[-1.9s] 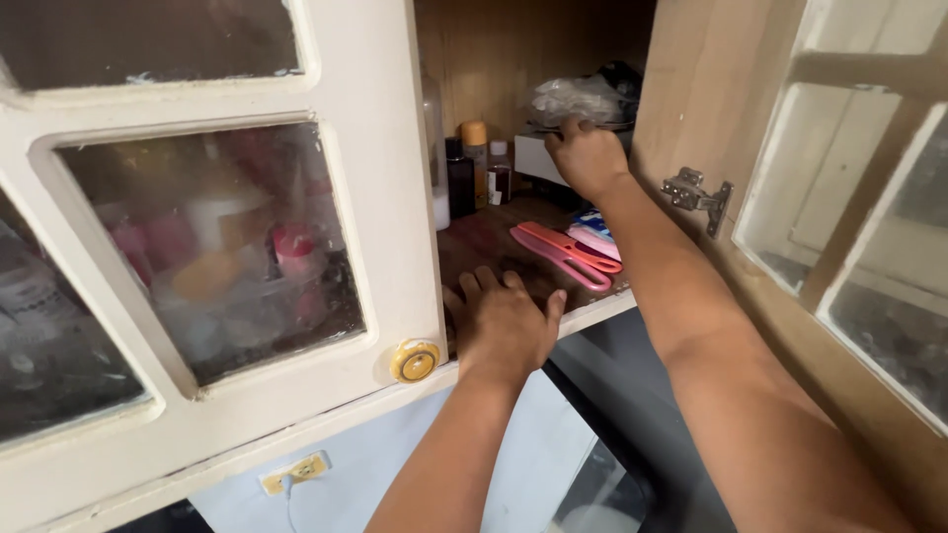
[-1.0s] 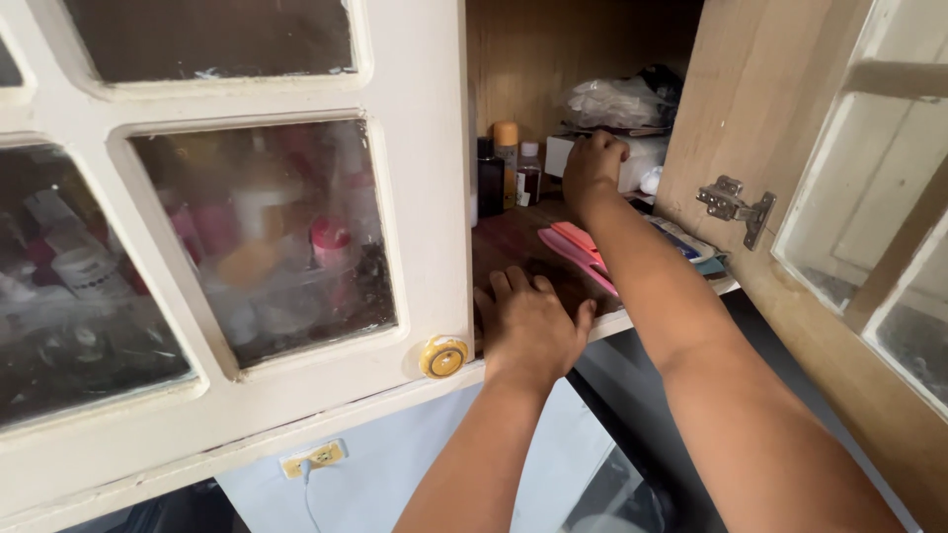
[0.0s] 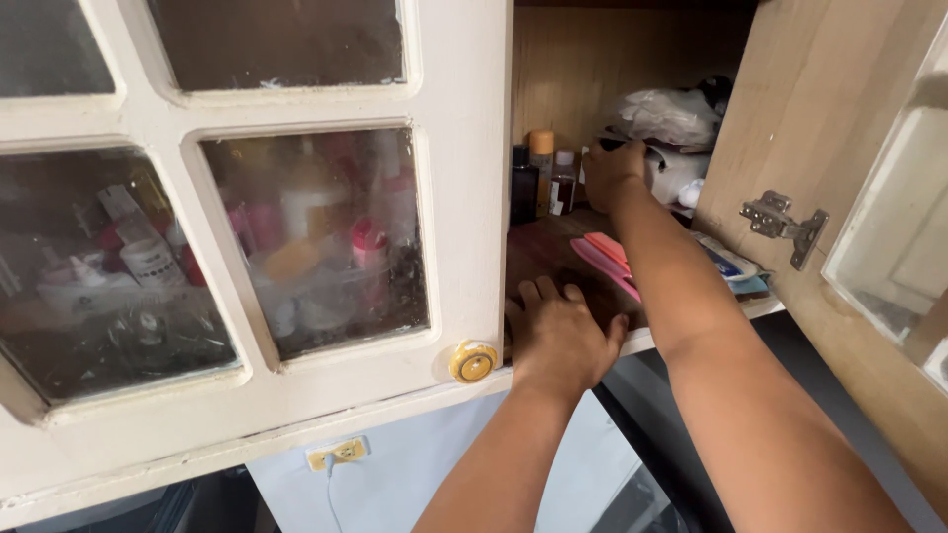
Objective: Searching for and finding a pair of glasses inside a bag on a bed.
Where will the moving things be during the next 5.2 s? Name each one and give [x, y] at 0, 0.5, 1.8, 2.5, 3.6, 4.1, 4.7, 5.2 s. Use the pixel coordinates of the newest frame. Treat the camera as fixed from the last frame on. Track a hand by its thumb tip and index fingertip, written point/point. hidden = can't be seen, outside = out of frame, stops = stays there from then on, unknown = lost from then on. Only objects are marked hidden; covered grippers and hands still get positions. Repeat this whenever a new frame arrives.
glass-paned cabinet door with string on knob: [889, 230] [889, 230] [889, 230] [889, 230] [723, 318] [604, 319] hidden hidden
left hand: [623, 319]/[562, 300] [623, 321]/[565, 303] [620, 316]/[565, 292] outside/[652, 487] outside outside outside outside
right hand: [595, 184]/[591, 160] [602, 190]/[597, 142] [650, 248]/[657, 237] outside [550, 382]/[580, 367] [553, 380]/[562, 368] outside outside

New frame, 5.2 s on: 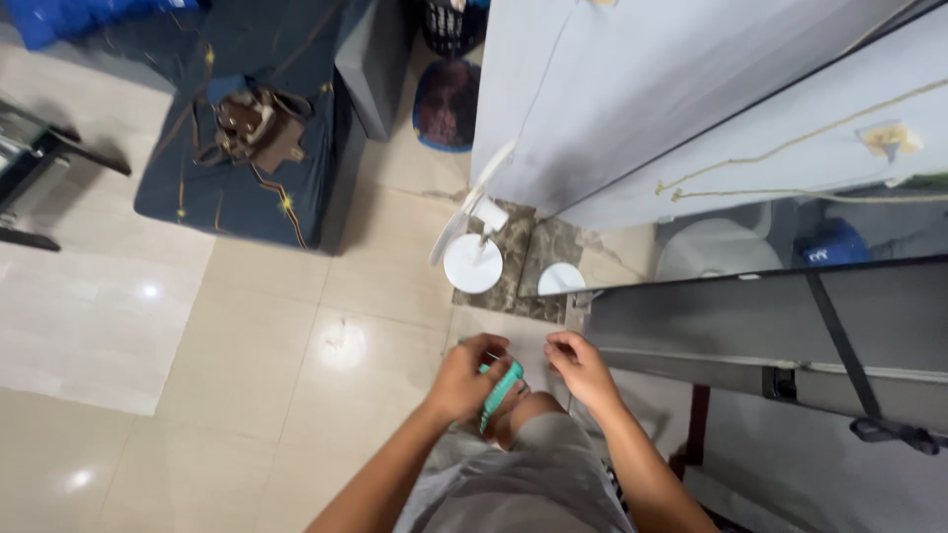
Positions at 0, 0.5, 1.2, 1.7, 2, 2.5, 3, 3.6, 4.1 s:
small thin white stick: [490, 357] [471, 355] hidden hidden hidden [147, 386] [79, 257] hidden hidden
left hand: [505, 361]/[503, 346] [485, 356]/[481, 343] [477, 428]/[477, 410] [347, 455]/[347, 443] [233, 438]/[231, 425] [152, 380]/[157, 375] [82, 253]/[85, 249] [85, 133]/[91, 133] [110, 135]/[114, 138]
right hand: [550, 349]/[548, 342] [524, 355]/[524, 349] [490, 394]/[485, 392] [406, 435]/[406, 428] [301, 401]/[301, 398] [232, 337]/[235, 332] [187, 208]/[191, 205] [211, 167]/[227, 161] [238, 140]/[252, 122]

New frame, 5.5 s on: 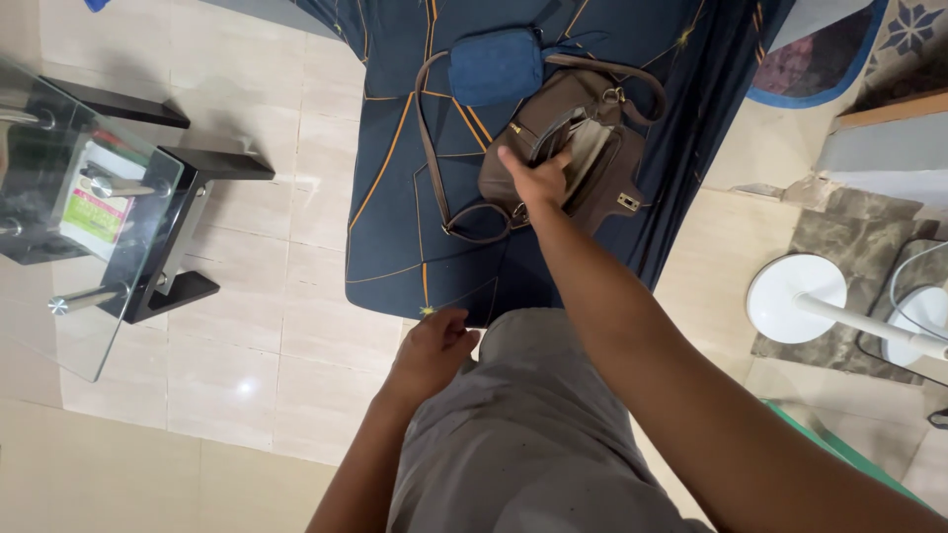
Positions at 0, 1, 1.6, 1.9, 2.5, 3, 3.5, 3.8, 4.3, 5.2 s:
brown leather handbag: [563, 151] [494, 258] [489, 265] [487, 263] [482, 259] [485, 260] [482, 264] [481, 269] [483, 276] [478, 281]
blue zip pouch: [495, 67] [495, 67] [495, 67] [495, 67] [495, 67] [495, 67] [495, 67] [495, 67] [408, 174] [474, 235]
left hand: [475, 335]/[462, 316] [470, 338]/[470, 299] [446, 340]/[441, 312] [440, 339]/[442, 317] [436, 339]/[434, 316] [437, 327]/[432, 304] [429, 313]/[423, 292] [406, 227]/[376, 200] [408, 208]/[392, 192] [439, 307]/[443, 297]
right hand: [502, 152]/[575, 147] [503, 342]/[501, 300] [489, 282]/[488, 259] [489, 301]/[481, 277] [489, 278]/[485, 260] [490, 271]/[487, 250] [485, 289]/[484, 272] [511, 249]/[515, 236] [500, 221]/[505, 214] [497, 256]/[515, 243]

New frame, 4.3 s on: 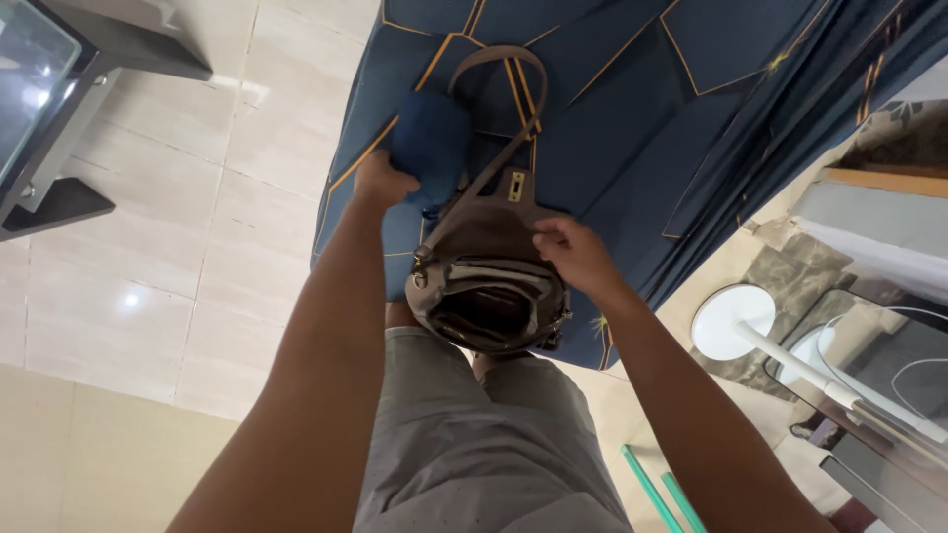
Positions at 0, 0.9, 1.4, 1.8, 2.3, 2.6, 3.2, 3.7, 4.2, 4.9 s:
brown leather handbag: [486, 281] [481, 301] [488, 286] [507, 289] [502, 302] [499, 283] [494, 284] [493, 277] [499, 281] [502, 288]
blue zip pouch: [430, 148] [531, 268] [469, 337] [488, 340] [516, 389] stops
left hand: [414, 186]/[394, 157] [444, 324]/[449, 312] [444, 348]/[428, 298] [461, 357]/[457, 311] [486, 375]/[482, 343] [483, 366]/[489, 353] [493, 357]/[495, 336] [546, 362]/[543, 334] [550, 365]/[549, 339] [570, 353]/[560, 340]
right hand: [536, 238]/[537, 226] [534, 287]/[551, 270] [503, 337]/[506, 302] [526, 337]/[527, 310] [569, 345]/[557, 324] [561, 337]/[556, 321] [577, 291]/[576, 286] [552, 342]/[557, 331] [574, 349]/[573, 318] [565, 348]/[571, 327]

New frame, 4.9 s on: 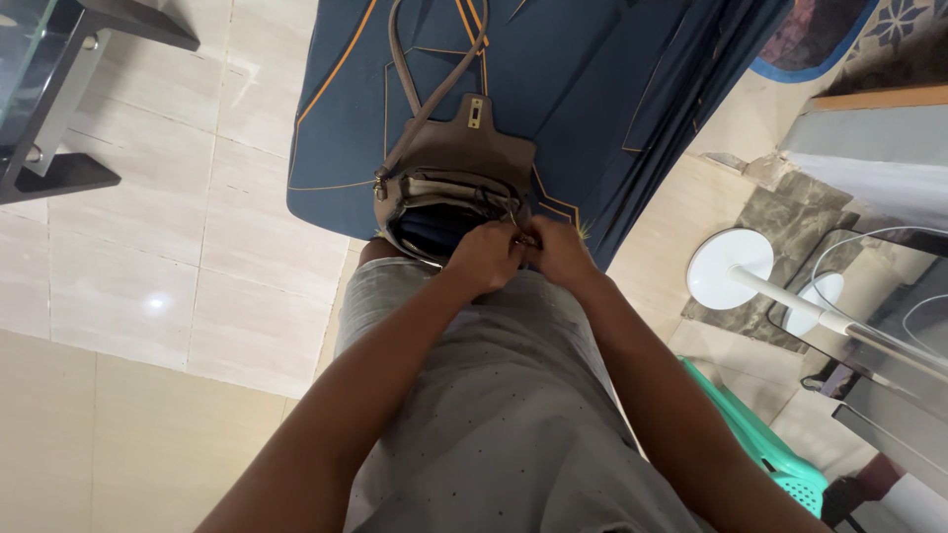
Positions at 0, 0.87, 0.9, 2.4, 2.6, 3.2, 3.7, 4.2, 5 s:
brown leather handbag: [453, 192] [454, 193] [455, 193] [461, 200] [457, 203] [460, 187] [463, 201] [456, 210] [449, 213]
left hand: [520, 249]/[513, 241] [516, 254]/[511, 237] [517, 257]/[511, 236] [402, 216]/[385, 215] [398, 224]/[365, 219] [454, 243]/[445, 229] [450, 204]/[449, 213] [457, 258]/[445, 249] [463, 257]/[452, 243]
right hand: [521, 251]/[525, 232] [527, 247]/[533, 243] [527, 247]/[533, 243] [553, 256]/[561, 256] [539, 205]/[558, 175] [537, 172]/[536, 158] [549, 228]/[515, 218] [521, 231]/[524, 214] [487, 225]/[490, 176]

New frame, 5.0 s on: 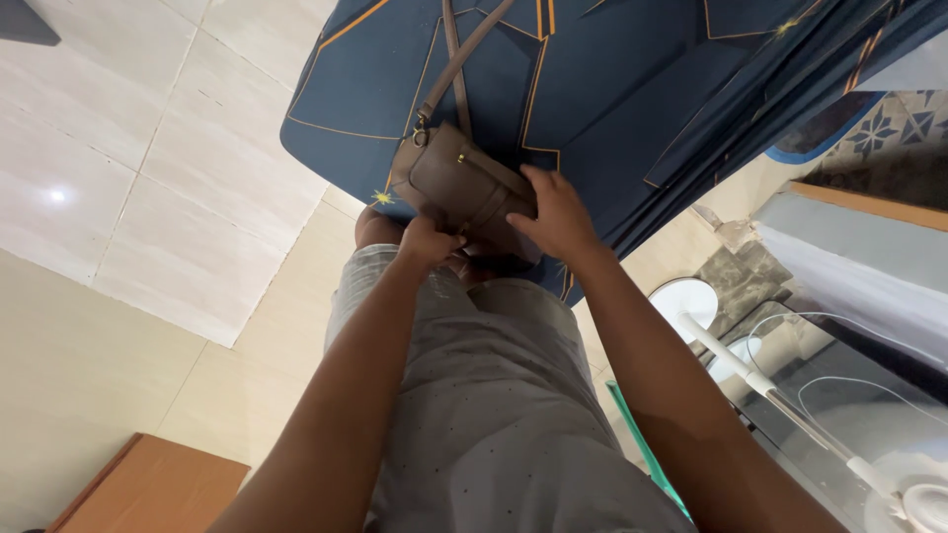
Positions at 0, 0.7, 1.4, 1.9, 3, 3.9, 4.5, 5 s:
brown leather handbag: [465, 192] [468, 186] [464, 183] [464, 176] [463, 171] [465, 176] [458, 173] [461, 167]
left hand: [462, 241]/[453, 223] [475, 229]/[466, 218] [471, 233]/[467, 233] [480, 222]/[482, 225] [475, 224]/[447, 216] [477, 222]/[469, 231] [469, 223]/[447, 223] [484, 214]/[466, 206]
right hand: [509, 217]/[525, 167] [504, 231]/[537, 193] [482, 221]/[531, 192] [483, 208]/[539, 173] [489, 214]/[536, 174] [488, 211]/[538, 172] [482, 214]/[531, 175] [493, 206]/[537, 165]

